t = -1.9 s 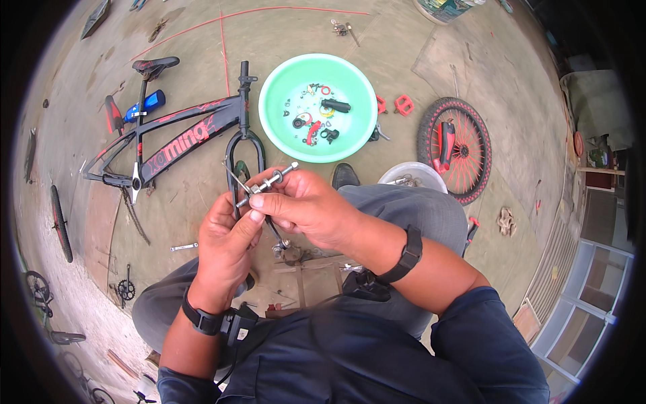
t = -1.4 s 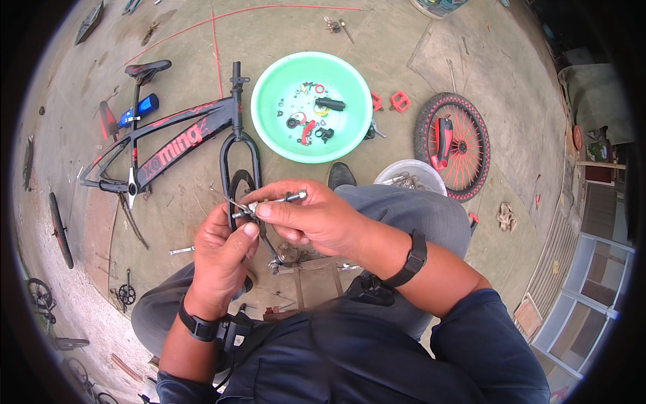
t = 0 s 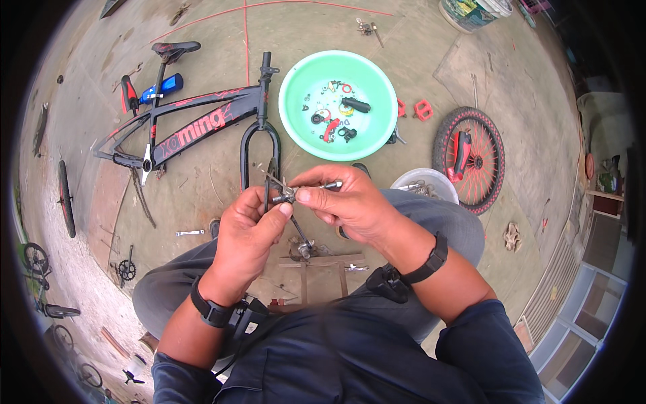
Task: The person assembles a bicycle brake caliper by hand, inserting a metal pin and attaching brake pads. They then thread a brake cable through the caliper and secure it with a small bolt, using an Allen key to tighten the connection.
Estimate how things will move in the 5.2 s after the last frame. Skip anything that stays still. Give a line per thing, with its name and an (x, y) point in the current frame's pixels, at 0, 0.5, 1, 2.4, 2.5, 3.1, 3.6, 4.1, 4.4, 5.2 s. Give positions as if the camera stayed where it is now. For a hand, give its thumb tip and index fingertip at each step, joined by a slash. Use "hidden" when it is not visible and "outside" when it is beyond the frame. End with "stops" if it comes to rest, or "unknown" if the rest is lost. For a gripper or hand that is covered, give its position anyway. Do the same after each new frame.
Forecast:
brake pivot bolt with wire spring: (300, 192) (301, 194) (310, 189) (484, 139) (481, 138) (462, 99) (459, 91) (467, 97) (471, 98) (500, 114)
black brake arm with silver cable clamp: (294, 221) (294, 220) (298, 220) (308, 197) (309, 194) (310, 199) (309, 193) (312, 183) stops
black curved brake arm: (271, 191) (271, 191) (275, 194) (298, 194) (299, 190) (299, 194) (295, 187) stops
right hand: (300, 193)/(289, 188) (296, 202)/(288, 187) (302, 198)/(296, 185) (493, 142)/(475, 130) (489, 140)/(474, 131) (465, 95)/(461, 100) (463, 84)/(459, 93) (472, 95)/(465, 96) (477, 92)/(471, 98) (505, 111)/(497, 115)

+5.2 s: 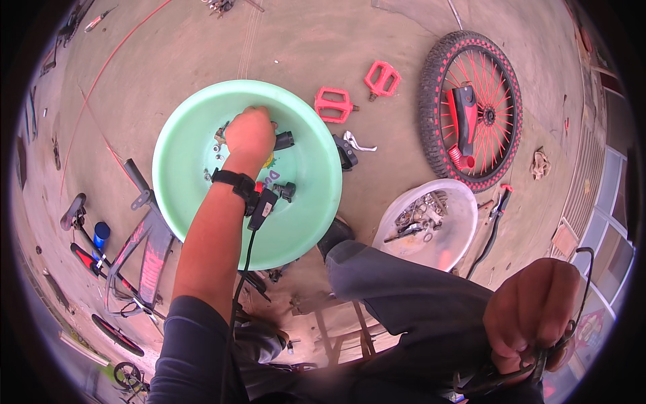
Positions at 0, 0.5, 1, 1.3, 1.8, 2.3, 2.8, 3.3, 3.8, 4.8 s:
brake pivot bolt with wire spring: (545, 356) (506, 389) outside outside outside outside outside outside outside outside
small metal washer: hidden (266, 154) outside outside outside outside outside outside outside hidden
left hand: (270, 125)/(262, 123) (265, 157)/(262, 157) outside outside outside outside outside outside outside outside
right hand: (549, 375)/(547, 332) outside/(506, 361) outside outside outside outside outside outside outside outside

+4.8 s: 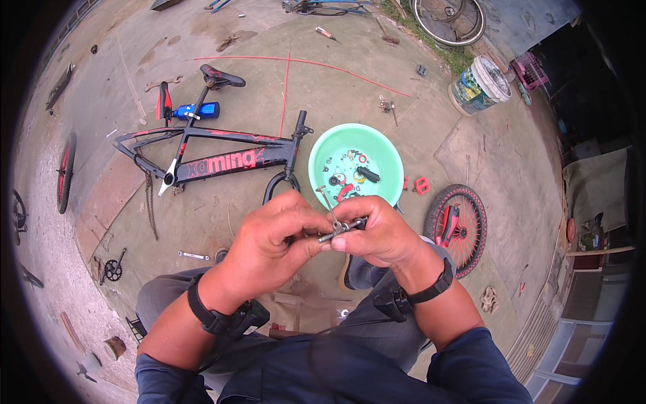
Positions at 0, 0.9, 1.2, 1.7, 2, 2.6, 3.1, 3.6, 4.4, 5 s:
brake pivot bolt with wire spring: (342, 229) (351, 215) (364, 206) (432, 196) (460, 204) (481, 215) stops
left hand: (323, 245)/(327, 227) (324, 239)/(318, 221) (311, 223)/(304, 209) (278, 234)/(272, 229) (278, 257)/(276, 252) (300, 256)/(299, 252) (316, 247)/(311, 244) (317, 245)/(310, 244) (320, 244)/(316, 250) (321, 243)/(318, 247)
right hand: (333, 244)/(322, 228) (341, 228)/(333, 217) (357, 215)/(349, 204) (434, 199)/(421, 188) (464, 206)/(452, 198) (482, 222)/(476, 211) stops

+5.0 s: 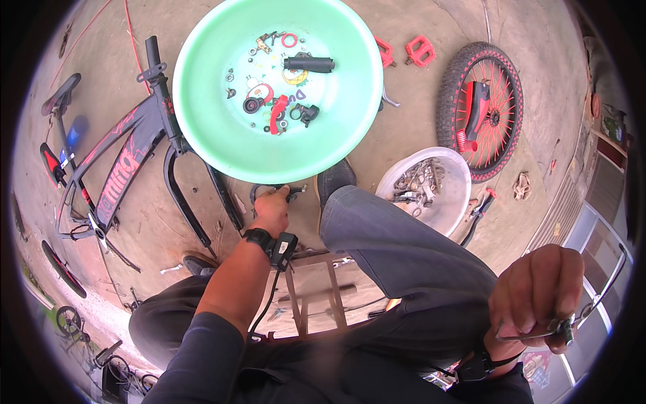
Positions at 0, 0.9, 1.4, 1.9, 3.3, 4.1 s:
brake pivot bolt with wire spring: (563, 328) outside (163, 388) (145, 374) (147, 376) (146, 371)
black brake arm with silver cable clamp: (286, 190) (232, 310) (146, 364) (147, 384) (157, 398) (159, 402)
black curved brake arm: (256, 191) (215, 245) (134, 308) (145, 343) (132, 358) (134, 363)
left hand: (287, 184)/(285, 191) (239, 286)/(236, 286) (154, 346)/(152, 339) (147, 365)/(141, 356) (162, 379)/(153, 370) (167, 384)/(156, 373)
right hand: (542, 363)/(560, 308) outside/(312, 400) (164, 399)/(152, 365) (151, 383)/(142, 359) (151, 386)/(142, 362) (149, 383)/(142, 356)

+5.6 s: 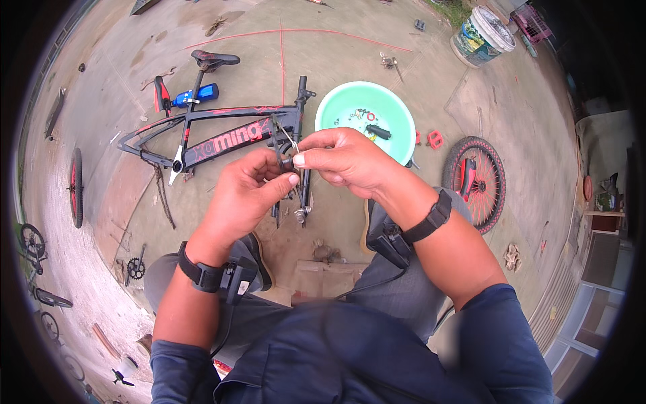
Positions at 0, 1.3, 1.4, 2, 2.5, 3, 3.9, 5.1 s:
left hand: (294, 181)/(286, 176) (281, 171)/(287, 158) (280, 169)/(285, 159) (288, 172)/(286, 169) (290, 176)/(287, 171) (292, 184)/(289, 176) (288, 179)/(290, 166) (284, 187)/(278, 177)

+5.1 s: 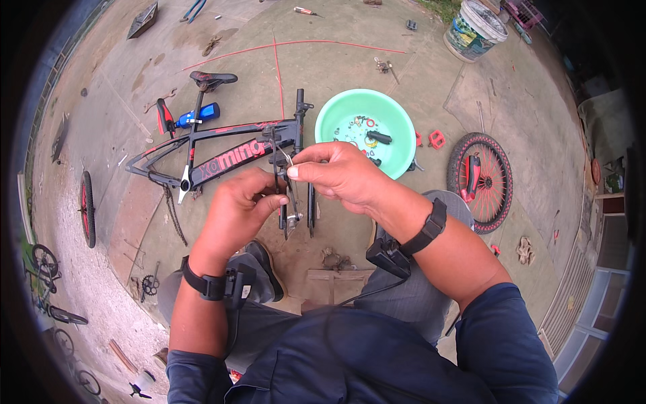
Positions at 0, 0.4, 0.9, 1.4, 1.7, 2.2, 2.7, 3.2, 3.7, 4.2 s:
brake pivot bolt with wire spring: (293, 167) (293, 167) (294, 167) (301, 167) (310, 149) (324, 135) (336, 119) (329, 123) (334, 119) (308, 151)
black brake arm with silver cable clamp: (287, 182) (288, 182) (289, 181) (291, 177) (296, 167) (304, 154) (312, 140) (303, 141) (308, 140) (292, 166)
black curved brake arm: (276, 168) (276, 169) (278, 166) (263, 167) (226, 159) (226, 149) (308, 172) (318, 160) (269, 165) (262, 147)
left hand: (283, 202)/(277, 193) (285, 203)/(280, 190) (286, 202)/(280, 190) (280, 201)/(275, 190) (252, 180)/(249, 169) (240, 170)/(239, 163) (326, 171)/(322, 174) (335, 142)/(331, 156) (278, 162)/(276, 175) (274, 163)/(277, 159)
right hand: (293, 172)/(291, 169) (293, 171)/(291, 169) (294, 173)/(290, 170) (299, 172)/(296, 168) (311, 155)/(304, 151) (328, 135)/(316, 133) (338, 120)/(329, 120) (331, 124)/(320, 128) (336, 123)/(324, 119) (306, 159)/(298, 152)

